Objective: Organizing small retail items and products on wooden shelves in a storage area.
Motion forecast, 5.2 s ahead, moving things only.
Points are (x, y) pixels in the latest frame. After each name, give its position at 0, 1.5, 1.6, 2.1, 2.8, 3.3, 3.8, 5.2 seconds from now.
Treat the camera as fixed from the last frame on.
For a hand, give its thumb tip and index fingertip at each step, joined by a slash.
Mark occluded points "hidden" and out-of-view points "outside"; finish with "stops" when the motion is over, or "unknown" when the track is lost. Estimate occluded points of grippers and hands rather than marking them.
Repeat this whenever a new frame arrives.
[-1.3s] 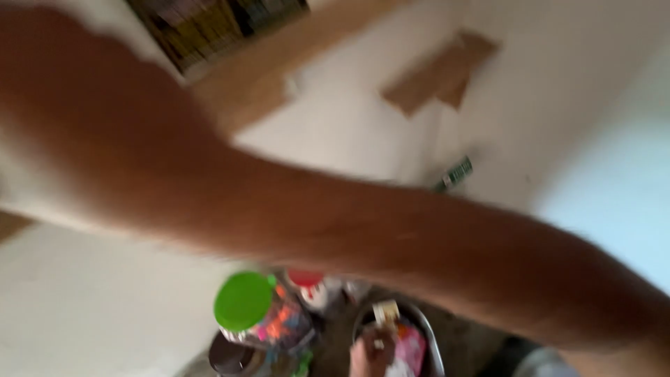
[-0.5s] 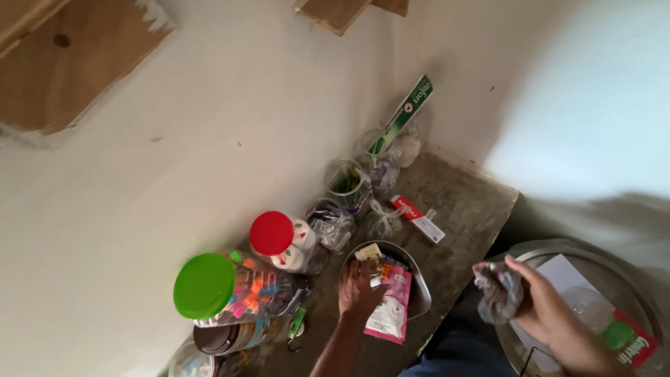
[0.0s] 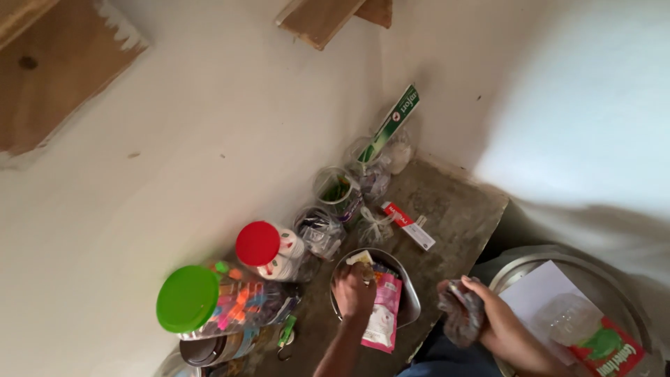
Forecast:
patterned cleaning cloth: (461, 311) (416, 238) (418, 239) (431, 243) (411, 248) (423, 301) (436, 258) (390, 253)
small golden roll: (362, 272) (207, 207) outside outside hidden hidden hidden hidden
steel bowl: (376, 290) (376, 290) (376, 290) (376, 290) (376, 290) (368, 286) (392, 259) (391, 255)
left hand: (369, 278)/(361, 270) (228, 237)/(191, 190) outside outside (315, 247)/(303, 232) (359, 305)/(354, 290) (362, 275)/(359, 253) (394, 267)/(382, 235)
right hand: (466, 277)/(444, 284) (421, 220)/(410, 243) (420, 213)/(409, 237) (432, 212)/(419, 238) (424, 222)/(413, 224) (398, 283)/(408, 275) (424, 245)/(436, 241) (398, 248)/(391, 234)

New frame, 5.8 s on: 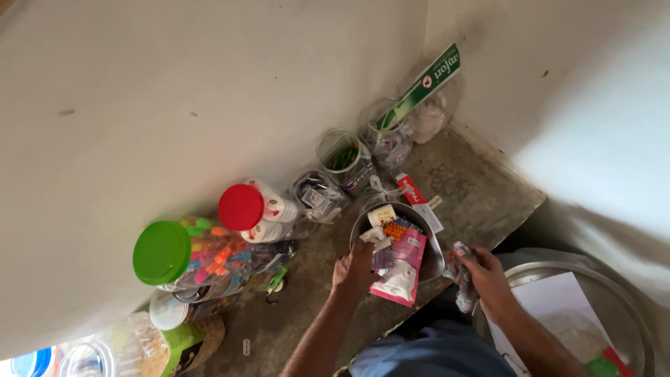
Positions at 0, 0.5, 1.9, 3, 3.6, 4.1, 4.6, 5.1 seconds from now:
patterned cleaning cloth: (463, 276) (459, 276) (417, 248) (386, 249) (358, 274) (361, 269) (348, 280) (355, 270)
bunch of blue and white packets: (381, 254) (375, 249) (367, 247) (355, 275) (330, 269) (325, 271) (311, 262) (322, 269)
left hand: (381, 280)/(373, 249) (370, 262)/(368, 244) (364, 256)/(357, 249) (341, 264)/(355, 251) (342, 266)/(335, 261) (341, 272)/(335, 268) (320, 266)/(311, 254) (318, 261)/(319, 248)
right hand: (460, 252)/(454, 254) (460, 252)/(452, 253) (397, 246)/(409, 248) (373, 265)/(370, 249) (353, 275)/(358, 262) (358, 266)/(362, 252) (338, 275)/(343, 269) (339, 275)/(344, 268)

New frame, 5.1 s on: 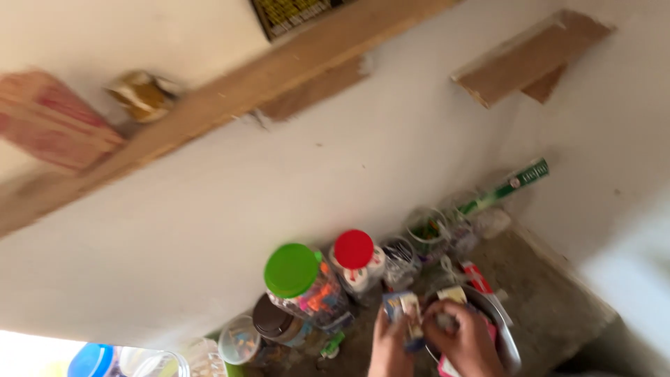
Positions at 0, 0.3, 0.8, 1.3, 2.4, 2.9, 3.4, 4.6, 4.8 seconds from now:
patterned cleaning cloth: (442, 319) (448, 323) (454, 302) (448, 288) (477, 312) (539, 340) (545, 361) (505, 266) (527, 285)
bunch of blue and white packets: (403, 316) (359, 308) outside outside outside hidden hidden hidden hidden
pink Santoor pouch: (476, 340) (476, 340) (476, 340) (476, 340) (476, 340) (476, 340) (466, 329) (485, 298) (490, 299)
left hand: (401, 308)/(398, 298) (362, 301)/(357, 273) outside outside outside unknown
right hand: (426, 322)/(431, 317) (445, 312)/(445, 312) (456, 292)/(458, 293) (449, 278)/(446, 278) (495, 277)/(482, 290) (554, 309)/(540, 313) (562, 344)/(540, 338) (504, 264)/(492, 258) (535, 268)/(497, 271)

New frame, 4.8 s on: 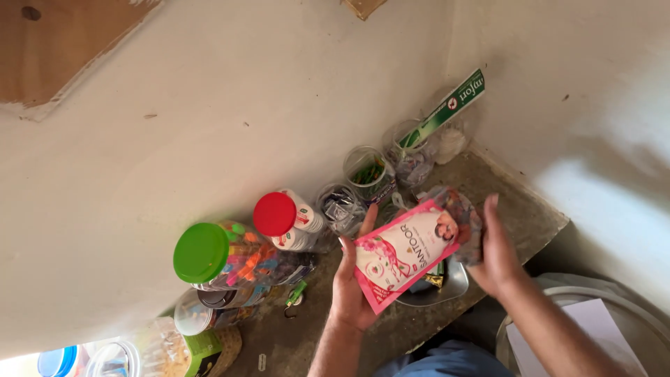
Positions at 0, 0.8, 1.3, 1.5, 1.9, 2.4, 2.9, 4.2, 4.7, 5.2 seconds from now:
patterned cleaning cloth: (463, 220) (490, 220) (410, 214) (453, 239) (504, 228) (415, 223) (370, 226) outside outside (543, 204)
pink Santoor pouch: (406, 252) (397, 251) (393, 259) (402, 251) (432, 221) (402, 234) (389, 254) outside hidden outside
left hand: (338, 234)/(372, 204) (331, 226)/(369, 194) (348, 233)/(384, 207) (332, 222)/(369, 187) (356, 219)/(348, 209) (358, 234)/(392, 214) (344, 241)/(371, 218) outside outside (257, 289)/(257, 277)
right hand: (468, 201)/(435, 208) (498, 205)/(484, 209) (395, 247)/(388, 215) (455, 208)/(430, 220) (467, 227)/(471, 212) (383, 273)/(372, 223) (362, 318)/(352, 270) unknown

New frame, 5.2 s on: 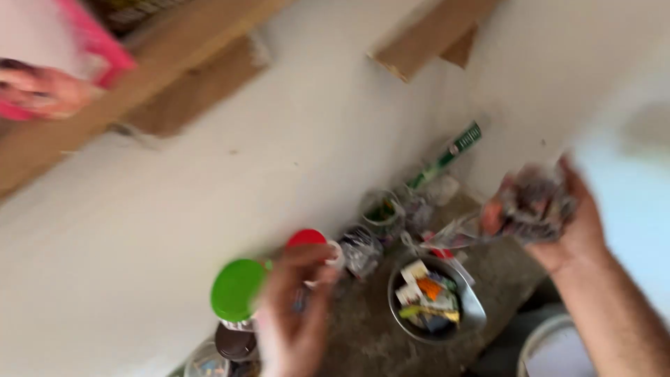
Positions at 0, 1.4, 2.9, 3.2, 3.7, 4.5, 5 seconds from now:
patterned cleaning cloth: (534, 204) (467, 268) (462, 274) (489, 272) (466, 296) (441, 252) (450, 272)
orange blister strip: (429, 287) (436, 269) (188, 35) (161, 39) stops
white bottle with yellow label: (415, 271) (415, 271) (415, 271) (415, 271) (411, 270) (424, 264) (433, 260)
left hand: (328, 269)/(328, 259) (442, 284)/(446, 281) (194, 33)/(179, 43) (256, 122)/(239, 100) (414, 275)/(411, 255) (442, 284)/(438, 254) (441, 252)/(430, 239)
right hand: (564, 163)/(521, 179) (458, 268)/(456, 253) (457, 269)/(455, 267) (483, 256)/(482, 257) (479, 277)/(467, 277) (447, 248)/(439, 246) (453, 247)/(436, 250)

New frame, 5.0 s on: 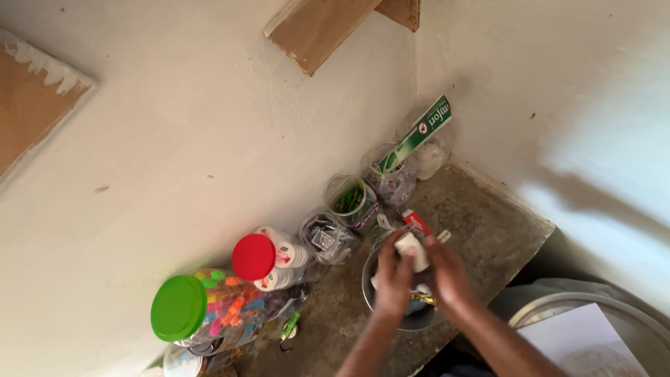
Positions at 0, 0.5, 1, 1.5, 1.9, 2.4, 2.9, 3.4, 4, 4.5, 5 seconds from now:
patterned cleaning cloth: (427, 267) (427, 269) (419, 224) (399, 255) (400, 269) (317, 264) (184, 329) (314, 302) (366, 286) (461, 302) (435, 291)
white bottle with yellow label: (411, 251) (380, 239) (409, 247) (383, 251) (357, 254) (317, 260) (139, 215) outside outside stops
small white bottle: (386, 284) (386, 284) (386, 284) (386, 284) (386, 284) (386, 284) (386, 284) (386, 284) (386, 284) (391, 284) (411, 292)
left hand: (412, 251)/(403, 234) (389, 241)/(366, 222) (414, 262)/(410, 233) (396, 270)/(390, 243) (394, 287)/(382, 242) (276, 300)/(296, 252) (108, 353)/(163, 273) (282, 306)/(283, 278) (335, 292)/(343, 267) (385, 288)/(384, 281) (420, 303)/(406, 284)
right hand: (431, 239)/(414, 241) (450, 256)/(432, 255) (434, 243)/(417, 225) (399, 278)/(387, 256) (401, 266)/(395, 247) (313, 273)/(302, 241) outside outside (381, 305)/(382, 271) (478, 304)/(475, 285) (441, 285)/(443, 266)

